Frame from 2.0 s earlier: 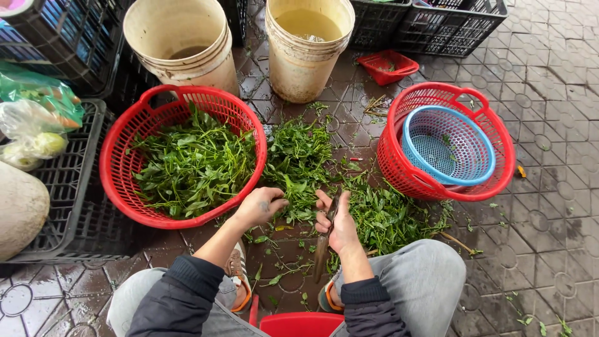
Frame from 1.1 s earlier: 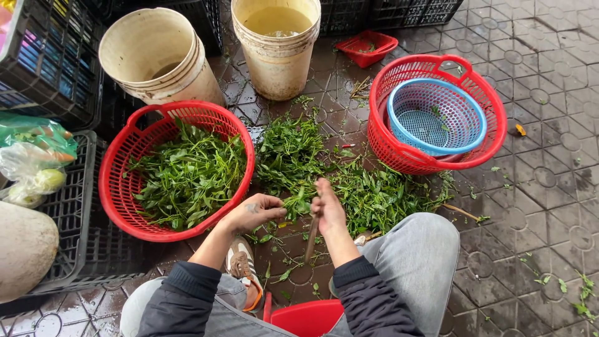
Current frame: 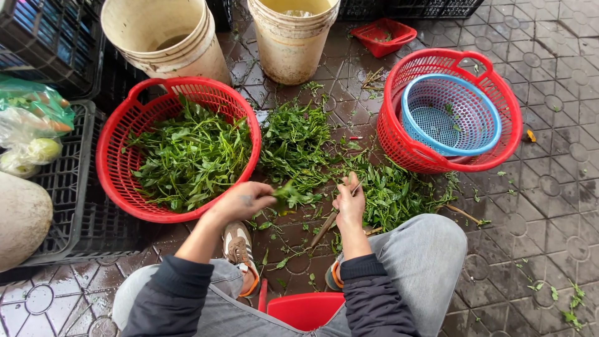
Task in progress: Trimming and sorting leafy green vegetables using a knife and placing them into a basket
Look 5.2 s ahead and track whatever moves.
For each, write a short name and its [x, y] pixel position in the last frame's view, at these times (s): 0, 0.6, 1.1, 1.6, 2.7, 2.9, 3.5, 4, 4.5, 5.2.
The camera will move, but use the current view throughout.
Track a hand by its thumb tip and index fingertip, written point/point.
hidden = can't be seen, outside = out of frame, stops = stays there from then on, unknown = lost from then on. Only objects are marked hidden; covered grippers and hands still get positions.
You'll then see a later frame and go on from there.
dark-handled knife: [328, 222] [324, 226] [317, 218] [330, 232] [292, 185] [304, 183] [321, 204] [307, 225] [315, 212] [327, 205]
leafy green sprig: hidden hidden hidden hidden [280, 193] [283, 186] [281, 185] [286, 196] [291, 190] [258, 165]
left hand: [271, 201]/[272, 203] [241, 206]/[239, 178] [254, 197]/[252, 171] [240, 207]/[238, 180] [254, 211]/[249, 179] [264, 197]/[260, 181] [267, 190]/[264, 191] [277, 201]/[278, 206] [285, 195]/[286, 195] [254, 175]/[250, 154]
right hand: [340, 183]/[351, 178] [320, 191]/[320, 189] [311, 189]/[308, 186] [332, 199]/[337, 198] [289, 191]/[291, 185] [290, 191]/[293, 185] [308, 204]/[317, 200] [303, 177]/[303, 186] [311, 175]/[303, 174] [310, 176]/[313, 162]

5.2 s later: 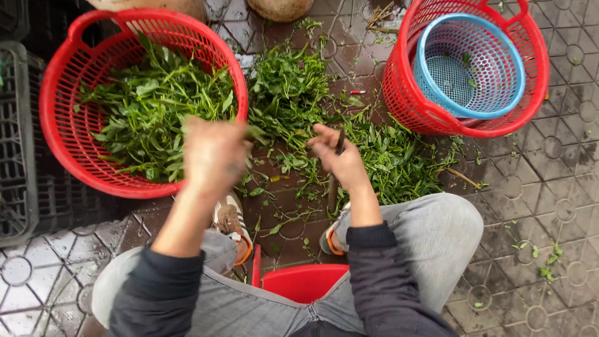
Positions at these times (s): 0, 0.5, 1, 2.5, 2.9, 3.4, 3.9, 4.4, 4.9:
dark-handled knife: [334, 180] [318, 176] [326, 191] [316, 202] [277, 153] [311, 151] [295, 145] [322, 169] [317, 173]
long leafy green stem: hidden hidden hidden hidden hidden hidden [283, 137] [274, 165] [272, 175]
left hand: [248, 146]/[242, 121] [234, 163]/[227, 142] [286, 167]/[294, 152] [177, 144]/[141, 110] [228, 183]/[218, 143] [248, 187]/[241, 146] [238, 181]/[226, 139] [248, 164]/[244, 156] [251, 173]/[251, 164]
right hand: [315, 146]/[318, 128] [310, 174]/[314, 174] [300, 172]/[300, 164] [310, 165]/[313, 163] [276, 157]/[280, 148] [304, 150]/[306, 151] [291, 148]/[298, 143] [310, 168]/[308, 167] [307, 181]/[310, 175]

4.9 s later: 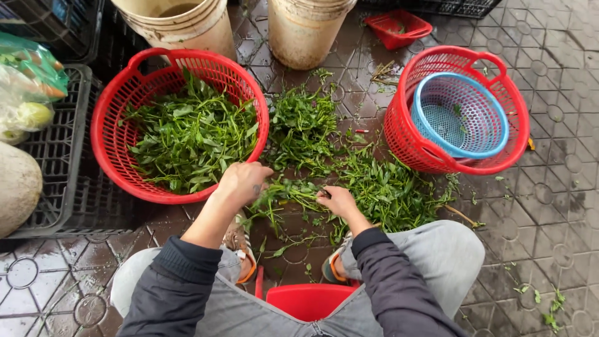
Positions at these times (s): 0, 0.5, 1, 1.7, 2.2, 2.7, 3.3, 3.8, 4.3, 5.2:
dark-handled knife: [326, 196] [322, 207] [318, 223] hidden hidden [324, 219] [307, 231] [315, 225] [325, 217] [323, 232]
long leafy green stem: [285, 193] [296, 176] [309, 176] hidden hidden hidden hidden hidden hidden hidden
thin green stem: hidden hidden hidden hidden [276, 202] [289, 174] hidden hidden hidden hidden
left hand: [268, 187]/[269, 180] [275, 176]/[273, 177] [287, 185]/[287, 187] [229, 141]/[218, 127] [263, 182]/[263, 175] [271, 177]/[266, 176] [229, 136]/[207, 108] [248, 168]/[238, 149] [278, 180]/[273, 173] [228, 151]/[207, 126]
right hand: [316, 202]/[319, 198] [334, 177]/[339, 167] [321, 168]/[315, 172] [276, 235]/[270, 226] [292, 214]/[294, 207] [327, 173]/[313, 177] [321, 193]/[323, 198] [262, 215]/[266, 218] [341, 168]/[316, 169] [321, 192]/[322, 195]

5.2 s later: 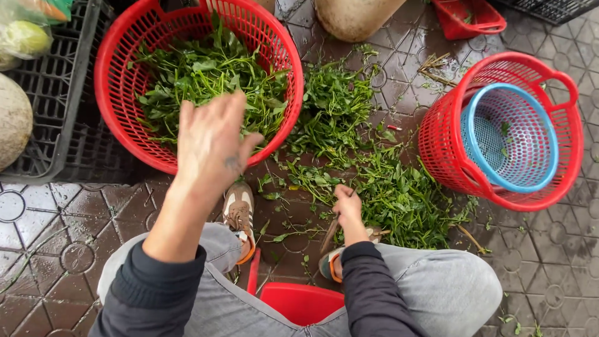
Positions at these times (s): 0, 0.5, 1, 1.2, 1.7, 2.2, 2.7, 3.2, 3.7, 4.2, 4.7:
dark-handled knife: [332, 229] [327, 199] [361, 232] [348, 224] [333, 210] [345, 200] hidden hidden hidden [321, 216] [322, 224]
leafy green stem: hidden [312, 176] [328, 180] [319, 163] [276, 125] hidden hidden hidden hidden hidden hidden
leafy green sprig: hidden hidden hidden hidden hidden hidden [343, 129] [319, 144] [310, 176] [301, 179] [312, 159]
left hand: [262, 139]/[243, 104] [293, 165]/[293, 143] [309, 171]/[303, 170] [298, 166]/[294, 169] [266, 147]/[259, 133] [273, 187]/[275, 151] [271, 217]/[279, 172] [297, 200]/[302, 162] [285, 188]/[282, 156] [297, 169]/[292, 154] [309, 168]/[299, 171]
right hand: [339, 188]/[339, 191] [320, 197]/[322, 197] [365, 180]/[351, 183] [361, 183]/[343, 182] [378, 194]/[362, 199] [360, 160]/[359, 156] [346, 145]/[353, 118] [325, 161]/[328, 150] [321, 180]/[320, 176] [308, 181]/[308, 177] [351, 196]/[332, 182]

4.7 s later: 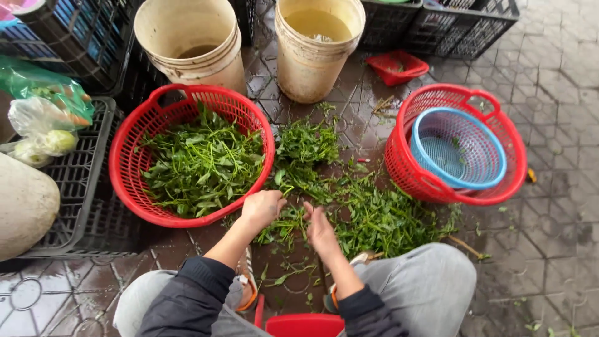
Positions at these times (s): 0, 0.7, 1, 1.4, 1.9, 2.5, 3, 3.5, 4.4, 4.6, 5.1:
dark-handled knife: [310, 253] [314, 265] [309, 278] [331, 245] [345, 241] [321, 226] [303, 263] [330, 250] [302, 252] [296, 245] [282, 246]
leafy green stem: hidden hidden [293, 226] [299, 211] [310, 197] [250, 164] hidden hidden hidden hidden hidden
leafy green stem: hidden hidden hidden hidden hidden hidden [283, 227] [287, 222] [288, 206] [290, 205] hidden
left hand: [284, 201]/[278, 206] [235, 175]/[211, 151] [250, 213]/[246, 184] [266, 209]/[264, 188] [289, 199]/[290, 196] [252, 183]/[247, 178] [248, 212]/[243, 185] [282, 217]/[278, 205] [283, 208]/[278, 207] [284, 209]/[280, 210] [256, 181]/[244, 167]
right hand: [314, 209]/[302, 206] [320, 224]/[322, 229] [300, 239]/[305, 241] [317, 217]/[318, 217] [330, 202]/[324, 205] [358, 202]/[348, 209] [294, 231]/[299, 228] [312, 217]/[310, 216] [313, 202]/[296, 201] [300, 200]/[292, 199] [277, 248]/[280, 240]

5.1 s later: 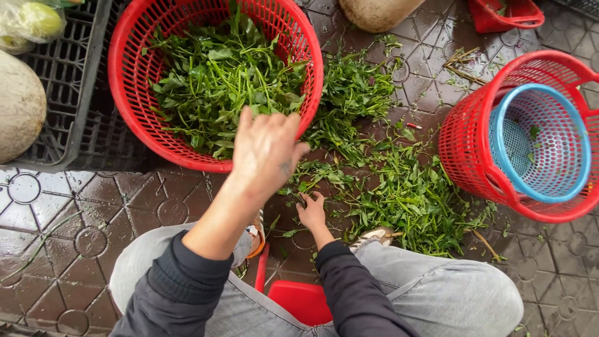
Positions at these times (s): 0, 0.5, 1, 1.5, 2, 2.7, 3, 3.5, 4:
dark-handled knife: [303, 202] [322, 196] [330, 205] [340, 215] [353, 230] [337, 230] [334, 230] [344, 187] [366, 224]
left hand: [307, 147]/[294, 123] [319, 175]/[313, 148] [318, 175]/[312, 148] [319, 187]/[315, 155] [341, 170]/[321, 176] [318, 178]/[315, 177] [276, 133]/[255, 94] [294, 179]/[292, 138] [320, 181]/[325, 165]
right hand: [298, 203]/[302, 194] [317, 196]/[320, 189] [323, 196]/[324, 192] [317, 192]/[318, 188] [354, 191]/[343, 181] [368, 169]/[356, 172] [333, 185]/[333, 186] [305, 172]/[309, 169] [340, 192]/[340, 187]

